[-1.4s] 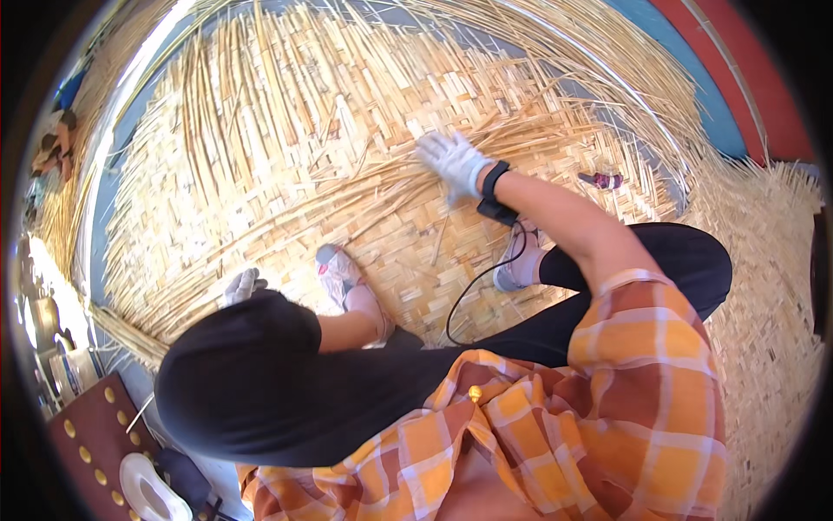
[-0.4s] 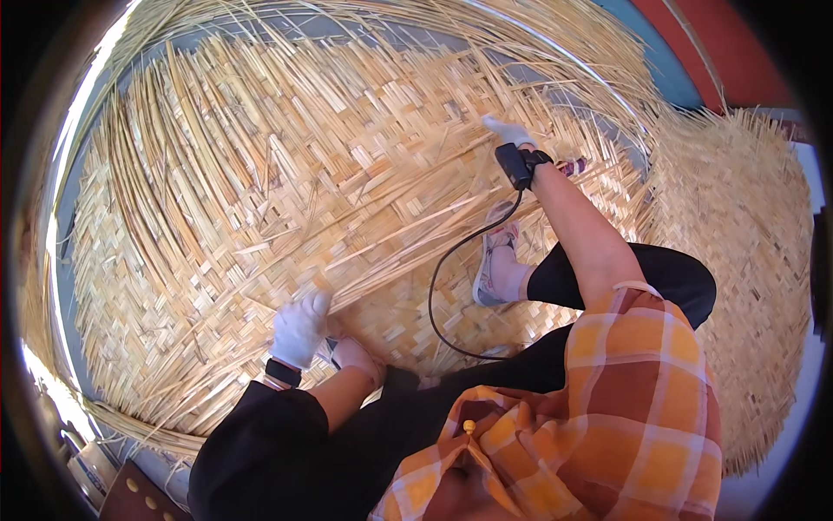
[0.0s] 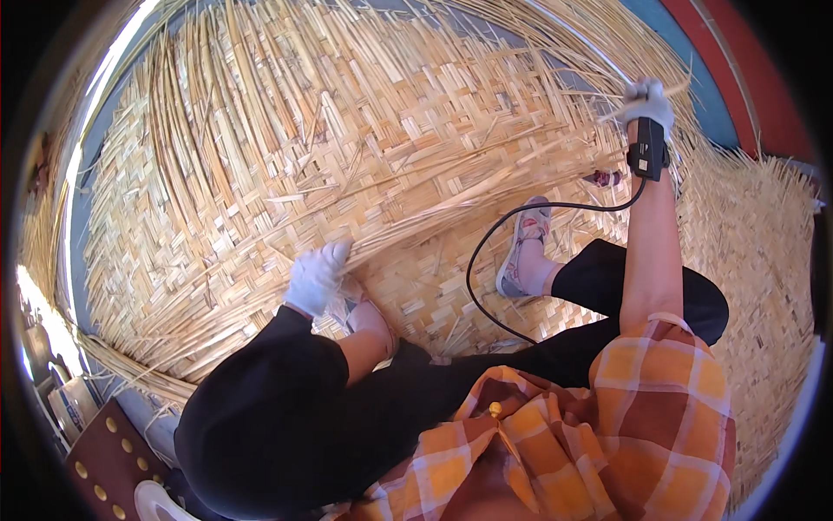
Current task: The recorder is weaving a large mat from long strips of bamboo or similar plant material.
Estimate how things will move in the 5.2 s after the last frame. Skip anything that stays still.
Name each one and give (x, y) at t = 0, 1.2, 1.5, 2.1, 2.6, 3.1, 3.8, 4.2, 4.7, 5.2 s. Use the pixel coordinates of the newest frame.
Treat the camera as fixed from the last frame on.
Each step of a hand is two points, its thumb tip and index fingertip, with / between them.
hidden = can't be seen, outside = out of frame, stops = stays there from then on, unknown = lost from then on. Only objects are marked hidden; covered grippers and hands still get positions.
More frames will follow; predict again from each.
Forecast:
bundle of loose bamboo strips: (397, 228) (296, 263) stops
bunch of mat strip ends: hidden hidden hidden hidden hidden hidden (276, 82) (275, 85) (260, 48) (244, 42)

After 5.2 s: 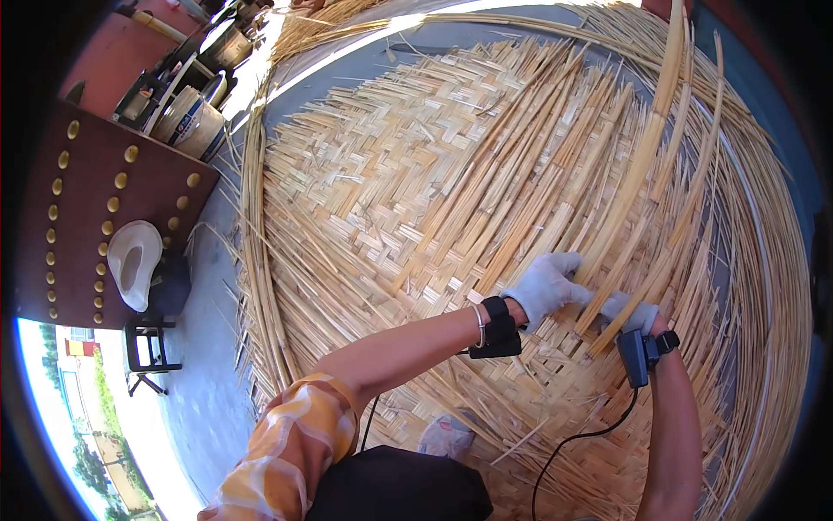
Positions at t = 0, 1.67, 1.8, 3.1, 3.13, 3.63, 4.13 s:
bunch of mat strip ends: (644, 195) hidden hidden (629, 306) (629, 304) (622, 275) (636, 237)

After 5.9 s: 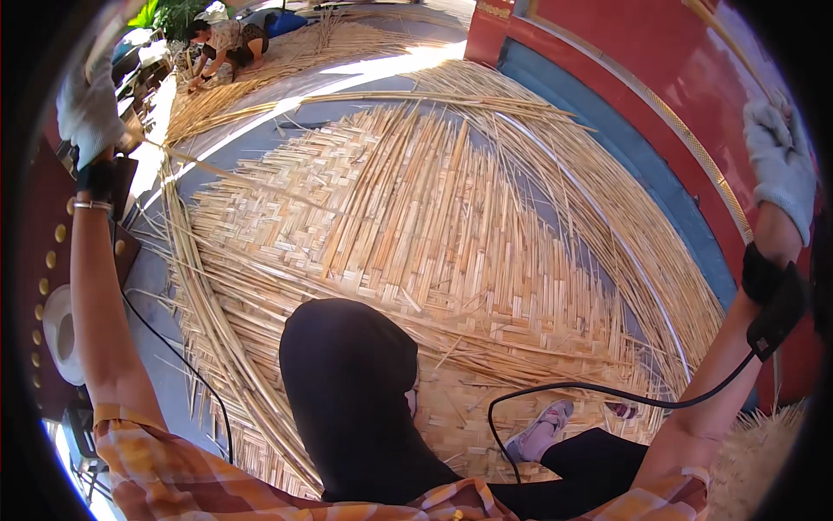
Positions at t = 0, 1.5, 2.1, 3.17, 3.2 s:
bunch of mat strip ends: hidden (491, 229) (499, 229) (493, 177) (492, 175)
left hand: (101, 71)/(97, 53) (441, 266)/(440, 265) (455, 271)/(447, 270) (466, 255)/(469, 256) (466, 254)/(469, 256)

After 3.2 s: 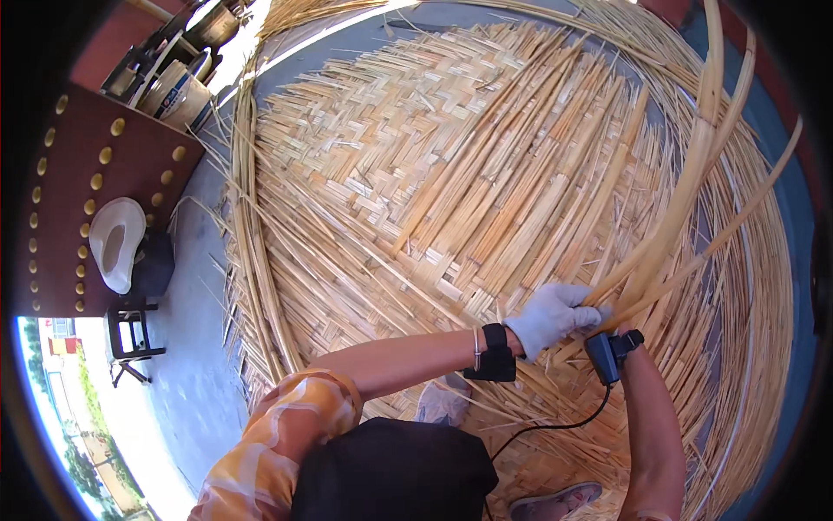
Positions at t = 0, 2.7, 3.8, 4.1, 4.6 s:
long bamboo strip: hidden (688, 459) (421, 304) (433, 298) (461, 316)
left hand: (601, 313)/(604, 312) (329, 168)/(337, 173) (449, 339)/(463, 318) (467, 315)/(462, 318) (473, 315)/(472, 314)

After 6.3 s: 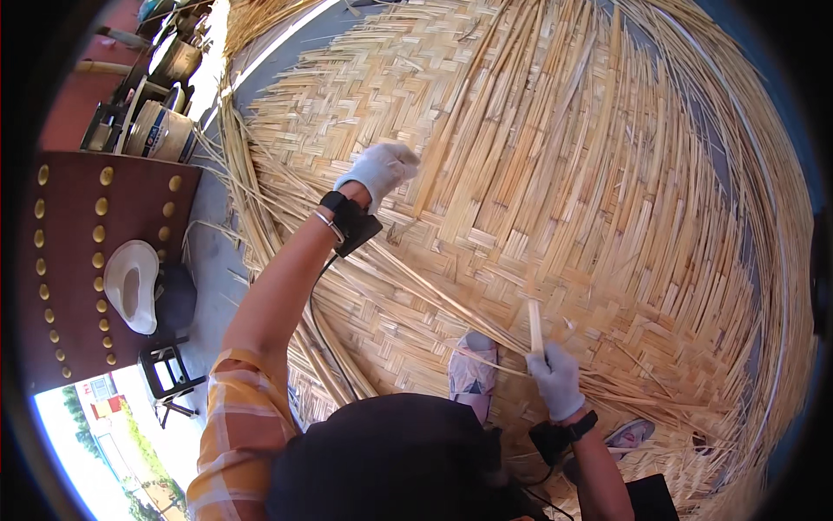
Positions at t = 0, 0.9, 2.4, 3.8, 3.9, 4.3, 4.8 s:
flat bamboo strip: (536, 293) (624, 252) (522, 253) (664, 264) (638, 236) (524, 131) (539, 115)
left hand: (417, 167)/(416, 160) (425, 195)/(426, 181) (470, 201)/(456, 178) (501, 209)/(482, 196) (494, 205)/(473, 191) (479, 171)/(471, 178) (443, 177)/(427, 166)
right hand: (538, 349)/(544, 354) (594, 349)/(589, 348) (504, 304)/(509, 314) (575, 345)/(575, 338) (581, 323)/(578, 321) (505, 177)/(503, 188) (510, 179)/(505, 188)

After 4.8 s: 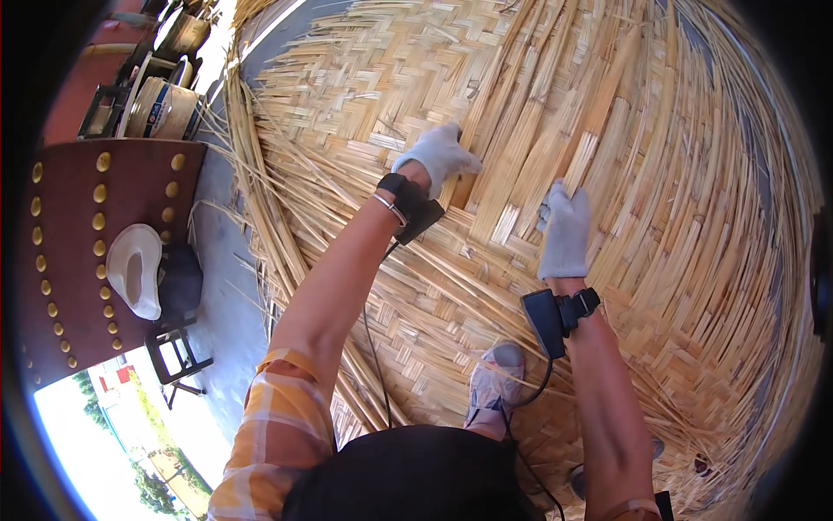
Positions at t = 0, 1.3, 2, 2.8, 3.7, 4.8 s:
long bamboo strip: hidden (509, 192) (514, 196) (493, 217) (690, 250) (547, 81)
left hand: (479, 167)/(459, 152) (401, 147)/(399, 136) (434, 162)/(431, 156) (421, 176)/(411, 170) (570, 256)/(565, 249) (564, 204)/(569, 200)
right hand: (558, 180)/(552, 190) (562, 215)/(570, 212) (585, 230)/(592, 230) (551, 246)/(563, 246) (763, 321)/(747, 286) (702, 217)/(639, 199)

